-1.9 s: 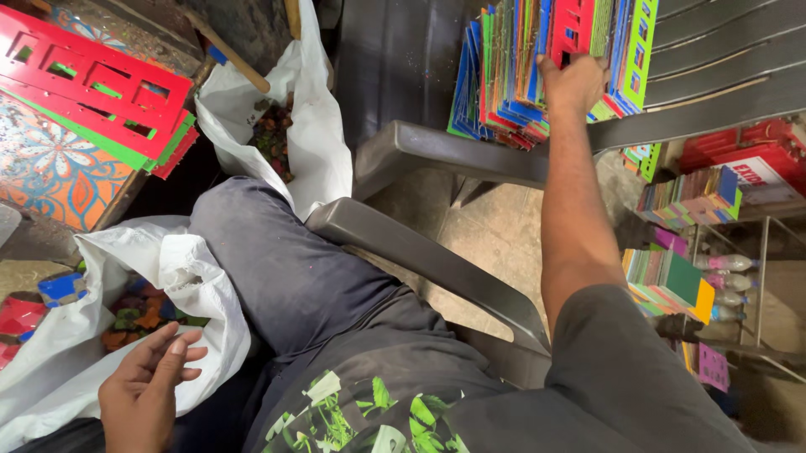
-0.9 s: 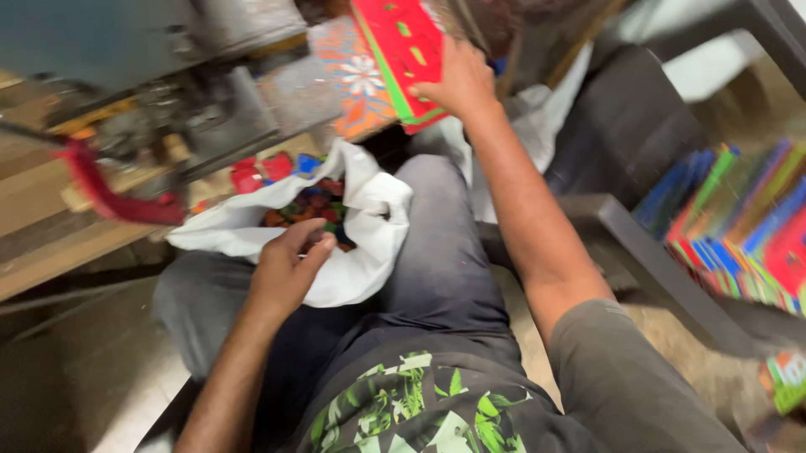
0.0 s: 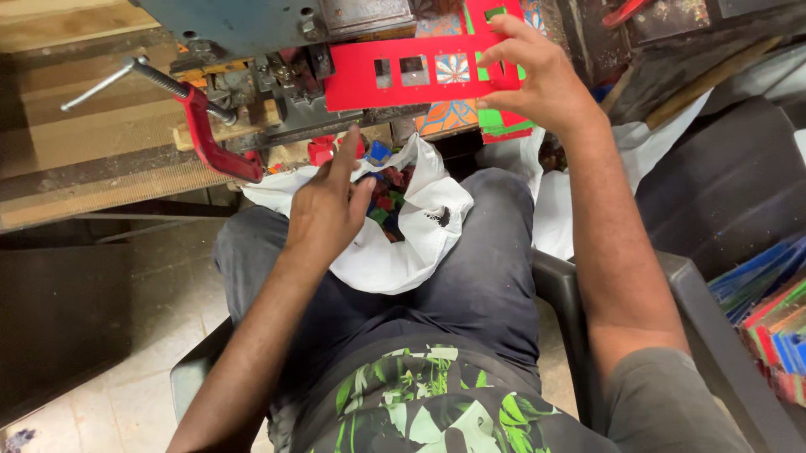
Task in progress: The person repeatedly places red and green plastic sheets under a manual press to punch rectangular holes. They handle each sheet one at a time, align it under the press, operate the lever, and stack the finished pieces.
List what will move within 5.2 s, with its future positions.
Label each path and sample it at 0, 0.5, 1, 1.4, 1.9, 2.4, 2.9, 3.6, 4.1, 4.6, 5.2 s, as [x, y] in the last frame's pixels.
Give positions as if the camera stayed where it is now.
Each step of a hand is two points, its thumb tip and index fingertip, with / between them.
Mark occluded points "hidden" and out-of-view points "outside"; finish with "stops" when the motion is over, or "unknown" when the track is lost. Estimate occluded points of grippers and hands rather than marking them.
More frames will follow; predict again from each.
red punched plastic sheet: [422, 70] [421, 59] [416, 56] [399, 57] [365, 56] [364, 52] [360, 50] [358, 48] [357, 49] [358, 48] [786, 206]
left hand: [370, 185]/[347, 127] [361, 163]/[336, 100] [361, 168]/[333, 101] [343, 170]/[316, 105] [323, 172]/[287, 101] [328, 168]/[287, 98] [328, 170]/[287, 99] [335, 166]/[290, 96] [329, 162]/[289, 95] [329, 162]/[288, 94] [310, 179]/[311, 160]
right hand: [483, 106]/[490, 63] [474, 85]/[493, 54] [488, 72]/[503, 24] [471, 75]/[489, 29] [442, 78]/[463, 35] [446, 79]/[467, 36] [440, 84]/[461, 25] [439, 81]/[433, 49] [434, 82]/[436, 58] [439, 85]/[436, 55] [747, 305]/[771, 303]

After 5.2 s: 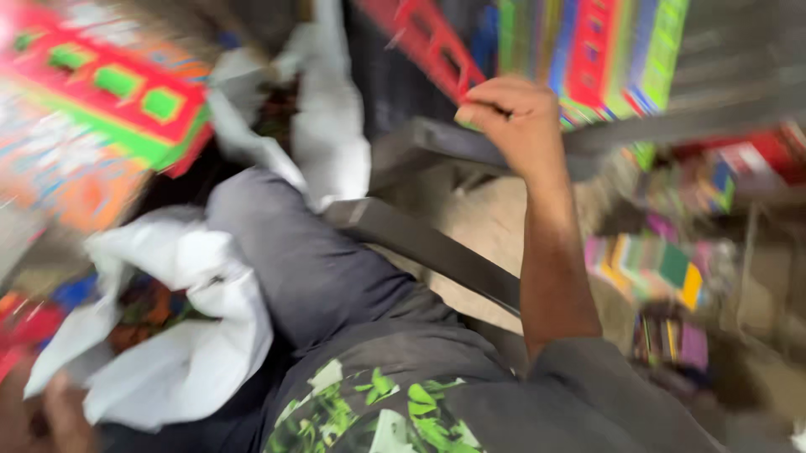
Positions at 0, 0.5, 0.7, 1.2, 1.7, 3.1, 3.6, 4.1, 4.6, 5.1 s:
red punched plastic sheet: [422, 35] [606, 31] [578, 74] stops
red punched plastic sheet: [94, 73] [94, 73] [94, 73] [113, 65] [95, 39] outside outside outside outside outside
left hand: [80, 368]/[59, 351] [73, 371]/[37, 366] [75, 373]/[36, 368] [120, 338]/[84, 328] [96, 338]/[29, 324] [59, 347]/outside [57, 346]/outside [50, 344]/outside [44, 351]/outside [76, 337]/outside
right hand: [471, 116]/[479, 101] [581, 59]/[604, 77] [533, 48]/[558, 60] [130, 131]/[133, 56] [179, 95]/[173, 48] [55, 172]/[26, 105] [60, 168]/[34, 104] [68, 177]/[17, 130] [70, 168]/[24, 142] [74, 167]/[20, 143]

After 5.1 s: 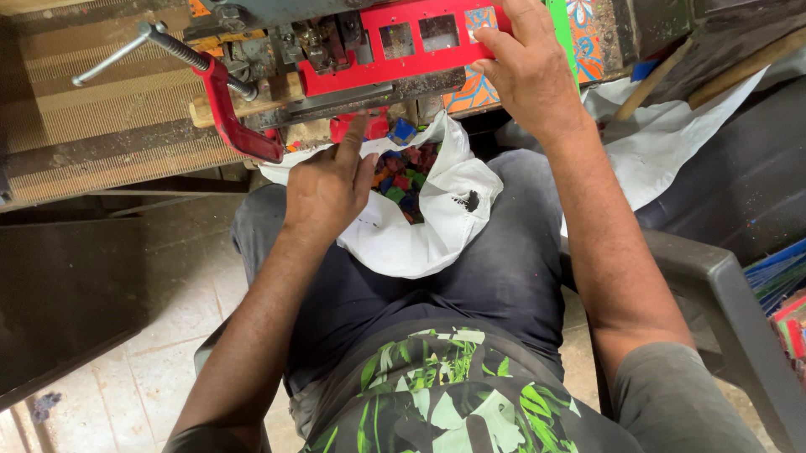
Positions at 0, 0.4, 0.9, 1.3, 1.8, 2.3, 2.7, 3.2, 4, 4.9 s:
red punched plastic sheet: [407, 42] [407, 42] [511, 99] outside outside outside stops
green punched plastic sheet: [562, 31] [562, 31] [562, 31] [562, 31] [562, 31] [562, 31] [541, 30] [546, 51] [410, 38] [411, 37]
left hand: [372, 159]/[358, 109] [375, 163]/[362, 124] [374, 167]/[363, 134] [327, 170]/[321, 149] [325, 170]/[317, 150] [359, 180]/[353, 156] [371, 168]/[364, 139] [372, 155]/[359, 108] [366, 157]/[327, 84] [366, 157]/[325, 86]
right hand: [480, 72]/[484, 37] [484, 68]/[483, 43] [564, 141]/[573, 114] [776, 288]/outside outside [628, 141]/[673, 130] [515, 94]/[554, 72] [567, 145]/[572, 115] [491, 62]/[494, 27] [498, 63]/[514, 8]

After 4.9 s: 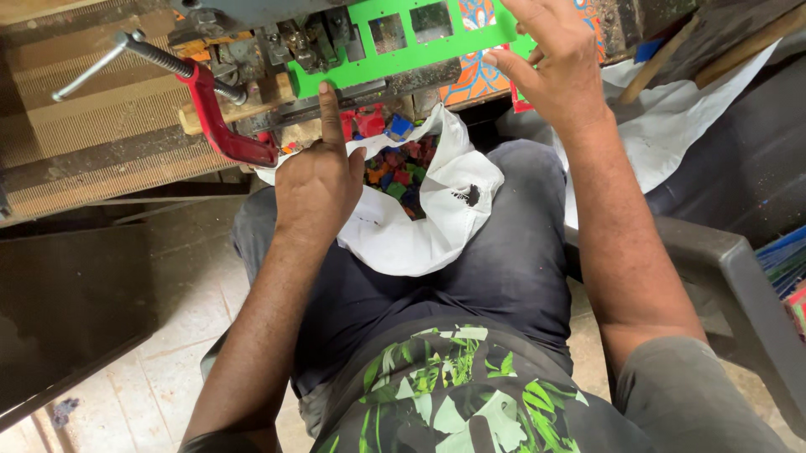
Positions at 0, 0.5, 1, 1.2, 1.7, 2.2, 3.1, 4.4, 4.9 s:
green punched plastic sheet: [397, 35] [398, 36] [399, 38] [400, 37] [399, 38] [491, 95] outside outside hidden
left hand: [360, 158]/[314, 88] [359, 156]/[314, 89] [354, 149]/[313, 88] [366, 155]/[342, 94] [371, 161]/[356, 109] [372, 166]/[361, 133] [324, 174]/[315, 159] [368, 183]/[362, 158] [361, 172]/[352, 145]
right hand: [491, 56]/outside [487, 61]/[487, 15] [486, 60]/[486, 28] [485, 60]/[486, 28] [485, 60]/[485, 31] [563, 144]/[578, 114] outside [562, 125]/[614, 97] [533, 63]/[567, 33]

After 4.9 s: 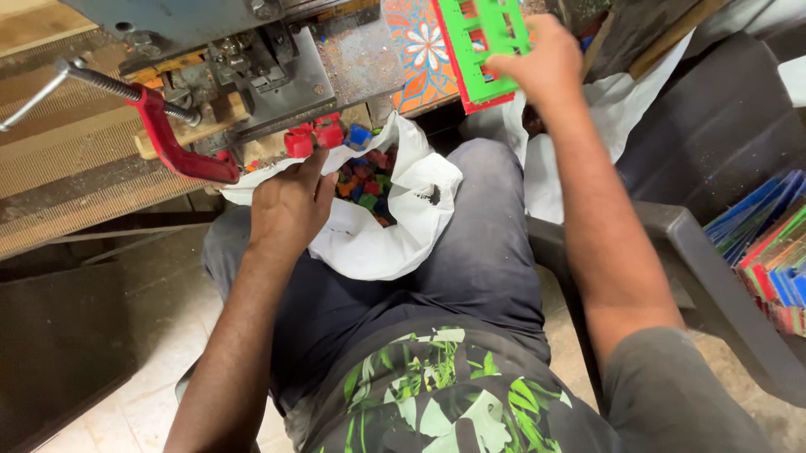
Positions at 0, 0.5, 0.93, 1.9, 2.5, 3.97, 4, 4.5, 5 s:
green punched plastic sheet: [495, 28] [415, 60] [398, 31] [393, 31] [393, 31] [343, 44] stops
left hand: [332, 176]/[321, 149] [347, 155]/[322, 94] [344, 147]/[329, 83] [346, 158]/[320, 87] [344, 159]/[319, 88] [319, 168]/[274, 101] stops
right hand: [491, 57]/[520, 27] [485, 101]/[487, 75] [466, 43]/[481, 15] [462, 47]/[491, 29] [464, 44]/[495, 40] [415, 56]/[435, 6] [415, 56]/[435, 6] [415, 55]/[437, 4] [417, 66]/[412, 28]

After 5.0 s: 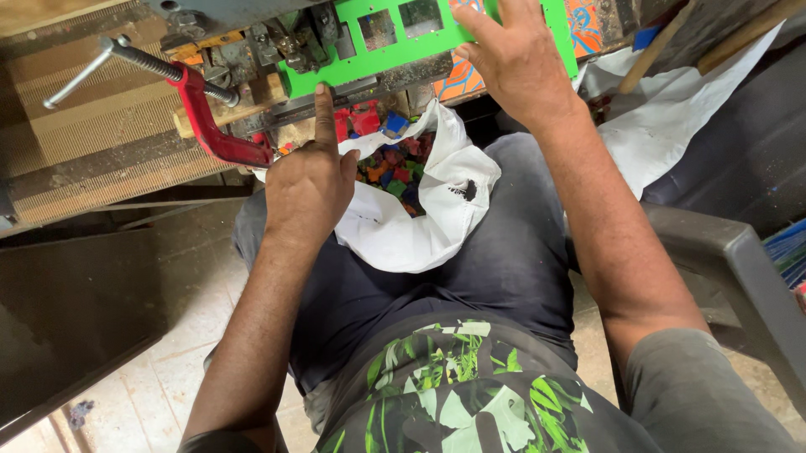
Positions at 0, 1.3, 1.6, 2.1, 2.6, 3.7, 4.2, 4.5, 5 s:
green punched plastic sheet: [388, 31] [432, 42] [557, 101] [522, 207] [463, 194] [468, 196] stops
left hand: [353, 159]/[311, 88] [375, 169]/[362, 118] [372, 180]/[366, 140] [395, 182]/[398, 155] [376, 170]/[374, 170] [388, 181]/[378, 173] [382, 165]/[381, 174] [391, 177]/[382, 176] [390, 171]/[387, 177]
right hand: [466, 56]/[465, 15] [509, 71]/[512, 43] [609, 156]/[632, 127] [590, 251]/[606, 229] [527, 234]/[532, 207] stops

